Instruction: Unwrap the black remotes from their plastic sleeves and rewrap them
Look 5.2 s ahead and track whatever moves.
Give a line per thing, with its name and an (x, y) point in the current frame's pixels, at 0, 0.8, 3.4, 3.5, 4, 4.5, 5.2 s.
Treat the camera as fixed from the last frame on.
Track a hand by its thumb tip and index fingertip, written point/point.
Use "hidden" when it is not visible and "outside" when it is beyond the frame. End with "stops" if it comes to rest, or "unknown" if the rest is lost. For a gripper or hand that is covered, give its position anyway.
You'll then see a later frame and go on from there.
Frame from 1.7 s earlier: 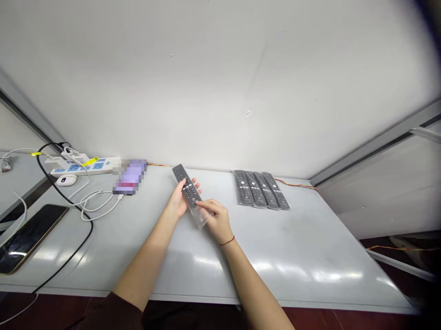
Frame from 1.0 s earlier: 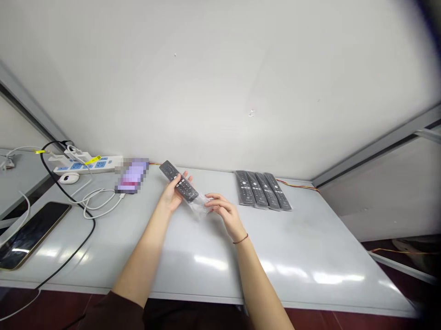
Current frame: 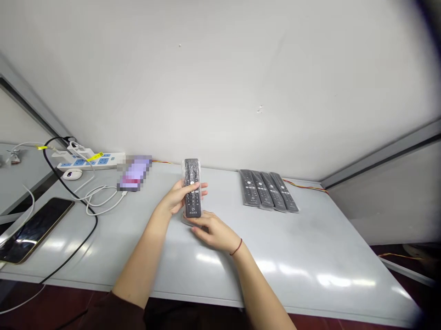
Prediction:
black remote in clear plastic sleeve: (192, 188) (196, 196) (301, 192) stops
left hand: (201, 185)/(200, 180) (204, 192)/(201, 194) (207, 193)/(209, 195) (206, 193)/(209, 193) (197, 196)/(196, 201) stops

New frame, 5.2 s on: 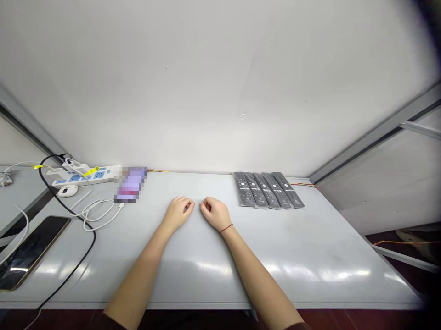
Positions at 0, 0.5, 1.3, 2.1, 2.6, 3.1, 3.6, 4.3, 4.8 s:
black remote: (244, 189) (244, 189) (240, 186) (194, 191) (182, 194) (185, 211) (210, 198) stops
clear plastic sleeve: (244, 189) (244, 189) (240, 186) (193, 195) (180, 185) (136, 178) (167, 207) (168, 195) (169, 193)
left hand: (193, 204)/(194, 208) (193, 204)/(195, 207) (192, 204)/(195, 208) (191, 194)/(190, 187) (173, 185)/(176, 178) (127, 183)/(130, 173) (166, 194)/(165, 184) (179, 187)/(178, 181) (182, 181)/(180, 175)
right hand: (202, 204)/(204, 210) (204, 203)/(206, 208) (236, 198)/(241, 193) (188, 210)/(200, 191) (183, 222)/(181, 212) (188, 222)/(190, 222) (208, 201)/(210, 205) stops

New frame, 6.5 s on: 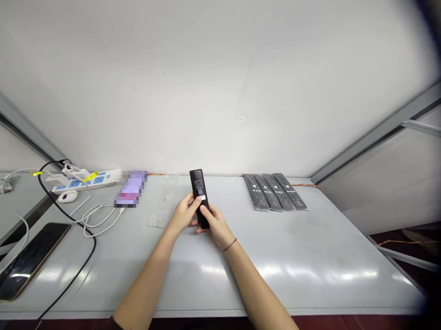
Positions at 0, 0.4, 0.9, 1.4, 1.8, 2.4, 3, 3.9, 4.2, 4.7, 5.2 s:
black remote: (201, 198) (192, 198) (193, 202) (190, 201) (185, 195) (183, 191) stops
black battery cover: (203, 217) (217, 208) (208, 215) hidden hidden hidden (209, 212) (184, 225) (178, 219) stops
left hand: (202, 197)/(203, 197) (196, 194)/(195, 199) (194, 197)/(192, 196) (170, 197)/(173, 188) (174, 198)/(177, 190) (174, 198)/(176, 189) (173, 198)/(178, 190) (168, 199)/(173, 191) (169, 199)/(174, 191) (167, 197)/(172, 188) (190, 198)/(197, 194)
right hand: (200, 205)/(197, 206) (208, 204)/(212, 200) (206, 207)/(207, 204) (183, 221)/(185, 201) (180, 212)/(180, 196) (185, 211)/(186, 194) (183, 207)/(180, 206) (183, 237)/(179, 224) (180, 227)/(174, 216) (240, 196)/(249, 187) (249, 202)/(253, 194)

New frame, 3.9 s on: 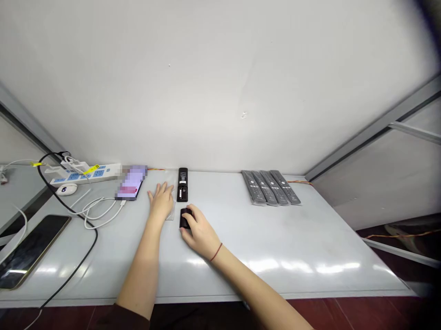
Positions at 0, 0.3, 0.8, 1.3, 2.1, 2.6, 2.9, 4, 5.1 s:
black battery cover: (185, 218) (179, 212) stops
black remote: (254, 187) (254, 187) (254, 187) (252, 185) (204, 190) (192, 186) (190, 192) (205, 201) (209, 197)
clear plastic sleeve: (254, 187) (254, 187) (254, 187) (252, 185) (203, 190) (191, 186) (187, 185) (143, 177) (168, 194)
left hand: (169, 194)/(174, 187) (169, 194)/(174, 186) (168, 192)/(172, 183) (191, 192)/(198, 188) (198, 187)/(201, 185) (182, 182)/(190, 180) (179, 181)/(188, 178) (137, 169)/(144, 168) (168, 186)/(170, 181)
right hand: (184, 230)/(180, 217) (181, 221)/(176, 209) (239, 191)/(247, 183) (247, 197)/(251, 190) (198, 212)/(207, 196) (193, 218)/(189, 221) (191, 222)/(187, 218) (198, 210)/(202, 213) (203, 205)/(204, 209)

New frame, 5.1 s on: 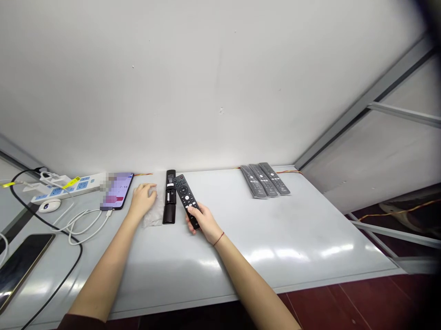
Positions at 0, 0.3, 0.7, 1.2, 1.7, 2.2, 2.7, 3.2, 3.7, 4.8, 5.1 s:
black remote: (187, 200) (187, 200) (188, 199) (186, 201) (174, 209) (186, 193) (190, 193) (184, 191) (190, 203) (187, 194) (183, 188)
black battery cover: hidden hidden hidden hidden (188, 227) (197, 210) (198, 210) (201, 215) (215, 204) stops
left hand: (155, 191)/(157, 185) (160, 184)/(163, 176) (163, 186)/(166, 179) (174, 181)/(186, 179) (170, 182)/(173, 178) (191, 191)/(195, 192) (196, 195)/(197, 190) (189, 191)/(188, 185) (198, 202)/(196, 195) (190, 210)/(191, 211) (185, 203)/(186, 204)
right hand: (187, 207)/(191, 211) (188, 206)/(190, 210) (189, 204)/(190, 209) (196, 201)/(185, 209) (185, 217)/(181, 215) (192, 203)/(193, 203) (195, 202)/(194, 205) (194, 204)/(193, 207) (207, 202)/(208, 200) stops

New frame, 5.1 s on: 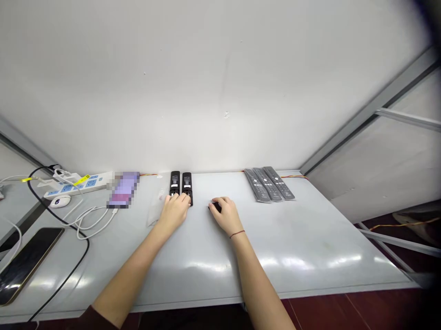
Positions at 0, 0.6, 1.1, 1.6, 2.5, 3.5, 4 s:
black battery cover: (216, 206) (213, 208) (193, 217) (186, 213) hidden hidden hidden
black remote: (257, 185) (257, 185) (257, 185) (257, 185) (253, 185) (186, 189) (182, 206)
clear plastic sleeve: (257, 185) (257, 185) (257, 185) (257, 185) (253, 185) (186, 192) (175, 187)
left hand: (189, 204)/(189, 204) (186, 203)/(187, 203) (174, 208)/(175, 201) (175, 214)/(175, 200) (206, 207)/(210, 199) (179, 191)/(181, 184) (166, 189)/(167, 181)
right hand: (211, 204)/(211, 201) (211, 208)/(208, 203) (192, 225)/(189, 211) (187, 224)/(184, 212) (248, 199)/(256, 193) (184, 220)/(188, 208) (180, 230)/(180, 222)

